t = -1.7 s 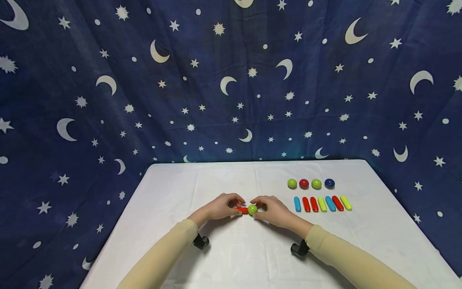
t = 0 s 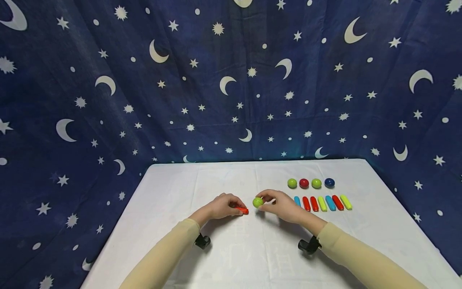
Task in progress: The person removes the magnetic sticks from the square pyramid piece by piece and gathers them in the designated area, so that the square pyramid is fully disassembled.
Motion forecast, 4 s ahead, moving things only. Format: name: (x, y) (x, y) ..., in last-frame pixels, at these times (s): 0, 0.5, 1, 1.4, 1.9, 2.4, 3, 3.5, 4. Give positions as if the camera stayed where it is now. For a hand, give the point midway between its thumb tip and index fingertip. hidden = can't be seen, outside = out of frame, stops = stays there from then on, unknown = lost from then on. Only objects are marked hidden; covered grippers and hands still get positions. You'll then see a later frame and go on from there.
lime green magnetic ball: (258, 202) (310, 172) (341, 174) (343, 180) (341, 182) (341, 182) (341, 182) (341, 183) hidden
right hand: (259, 203) (312, 173) (347, 174) (349, 181) (347, 183) (347, 184) (347, 184) (355, 177) (336, 175)

